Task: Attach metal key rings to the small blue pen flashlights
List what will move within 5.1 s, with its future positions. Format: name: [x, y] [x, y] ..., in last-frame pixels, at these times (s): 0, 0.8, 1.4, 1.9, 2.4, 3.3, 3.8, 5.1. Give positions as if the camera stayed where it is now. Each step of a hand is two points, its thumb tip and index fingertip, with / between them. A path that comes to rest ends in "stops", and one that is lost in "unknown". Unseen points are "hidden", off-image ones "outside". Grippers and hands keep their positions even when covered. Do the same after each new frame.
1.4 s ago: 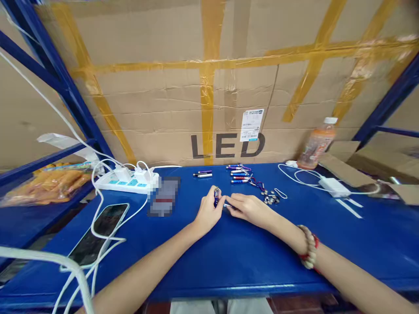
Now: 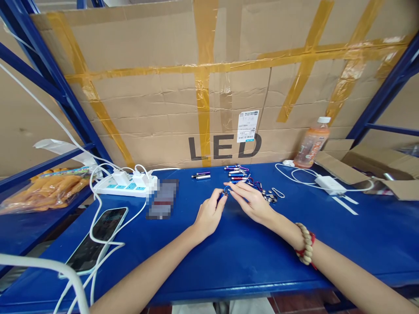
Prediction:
small blue pen flashlight: [223, 194] [234, 186] [238, 185] hidden hidden [239, 185] stops
small silver pen flashlight: [203, 178] [203, 178] [203, 178] [203, 178] [203, 178] [203, 178] [203, 177] [219, 197]
left hand: [225, 196]/[226, 195] [221, 200]/[219, 189] [221, 204]/[220, 192] [223, 208]/[225, 195] [222, 206]/[224, 200] [205, 189]/[202, 179] [209, 186]/[204, 175] [221, 200]/[224, 197]
right hand: [233, 193]/[222, 183] [242, 184]/[240, 181] [242, 189]/[249, 185] unknown

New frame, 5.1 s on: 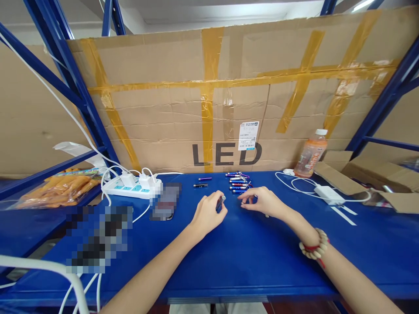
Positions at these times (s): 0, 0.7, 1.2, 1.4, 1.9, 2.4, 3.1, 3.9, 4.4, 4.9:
small silver pen flashlight: [220, 201] [227, 204] [228, 208] [227, 208] [222, 202] [222, 203] [227, 207] [230, 214] [228, 209] [225, 205]
left hand: [221, 204]/[224, 202] [230, 206]/[233, 206] [230, 208]/[234, 208] [230, 208]/[233, 209] [226, 201]/[227, 204] [226, 200]/[228, 203] [231, 206]/[233, 206] [235, 212]/[235, 215] [236, 209]/[233, 209] [232, 208]/[230, 207]
right hand: [242, 205]/[239, 202] [232, 202]/[231, 204] [231, 207]/[232, 208] [230, 207]/[229, 207] [257, 213]/[258, 210] [247, 217]/[248, 215] [235, 209]/[237, 210] [238, 208]/[235, 211] [259, 202]/[258, 200] [262, 202]/[261, 204]

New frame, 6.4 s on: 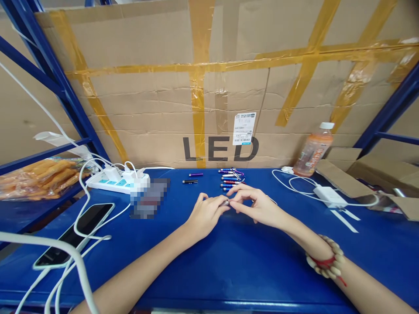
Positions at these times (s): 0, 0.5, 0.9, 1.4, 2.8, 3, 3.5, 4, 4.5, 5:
small silver pen flashlight: [225, 201] [219, 199] [215, 196] [217, 196] [227, 199] [227, 199] [228, 202] [229, 203] [229, 204] [225, 197]
small metal flashlight end cap: hidden hidden hidden [259, 199] [231, 195] [231, 197] [232, 201] [233, 201] [234, 203] [230, 197]
left hand: [228, 204]/[228, 209] [224, 202]/[222, 201] [221, 198]/[218, 193] [220, 198]/[222, 195] [226, 200]/[233, 199] [225, 201]/[232, 201] [225, 201]/[232, 201] [227, 204]/[233, 203] [228, 206]/[236, 201] [223, 198]/[230, 197]
right hand: [230, 206]/[231, 210] [256, 181]/[253, 181] [264, 208]/[261, 202] [263, 201]/[260, 202] [234, 195]/[230, 191] [234, 198]/[232, 196] [232, 203]/[230, 199] [235, 201]/[232, 200] [233, 205]/[235, 203] [230, 200]/[229, 197]

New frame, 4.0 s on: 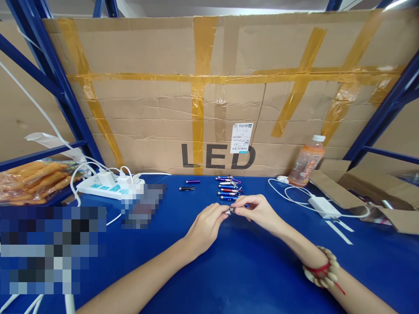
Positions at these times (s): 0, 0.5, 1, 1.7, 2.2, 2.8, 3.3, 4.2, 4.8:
small silver pen flashlight: [227, 212] [227, 213] [223, 206] [225, 214] [225, 219] [222, 210] [211, 204] [211, 208] [211, 212]
metal key ring clip: hidden hidden [271, 211] [271, 211] [271, 211] [271, 211] [270, 212] [237, 209] [227, 213]
small metal flashlight end cap: [231, 210] [232, 212] [228, 206] [229, 213] [229, 217] [228, 209] [218, 197] [212, 206] [213, 209]
left hand: [225, 213]/[231, 212] [226, 215]/[234, 210] [221, 207]/[227, 206] [224, 214]/[225, 219] [227, 220]/[222, 224] [223, 211]/[228, 208] [219, 202]/[220, 200] [222, 205]/[215, 209] [222, 207]/[216, 210]
right hand: [233, 210]/[230, 209] [231, 215]/[233, 212] [229, 209]/[227, 206] [230, 217]/[235, 219] [228, 220]/[237, 221] [229, 208]/[229, 210] [268, 207]/[268, 207] [235, 210]/[233, 206] [226, 216]/[220, 207]

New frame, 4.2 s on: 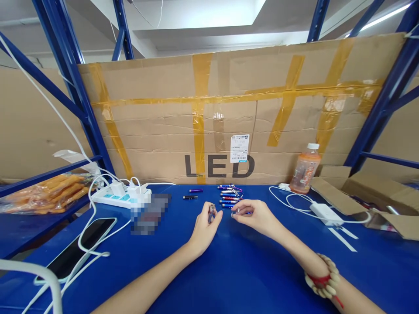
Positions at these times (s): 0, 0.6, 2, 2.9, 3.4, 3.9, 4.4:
small silver pen flashlight: [211, 215] [212, 217] [214, 218] [220, 214] [219, 216] [228, 205] [228, 207]
metal key ring clip: [234, 214] [226, 218] [226, 218] [225, 209] [227, 211] [241, 205] [243, 208]
left hand: [222, 211]/[216, 215] [221, 213]/[217, 216] [222, 213]/[217, 219] [224, 213]/[225, 223] [226, 217]/[223, 213] [216, 217]/[213, 203] [217, 219]/[217, 208]
right hand: [234, 216]/[233, 212] [225, 222]/[220, 214] [227, 218]/[224, 221] [232, 212]/[222, 205] [226, 214]/[222, 206] [235, 204]/[235, 204] [238, 210]/[236, 206]

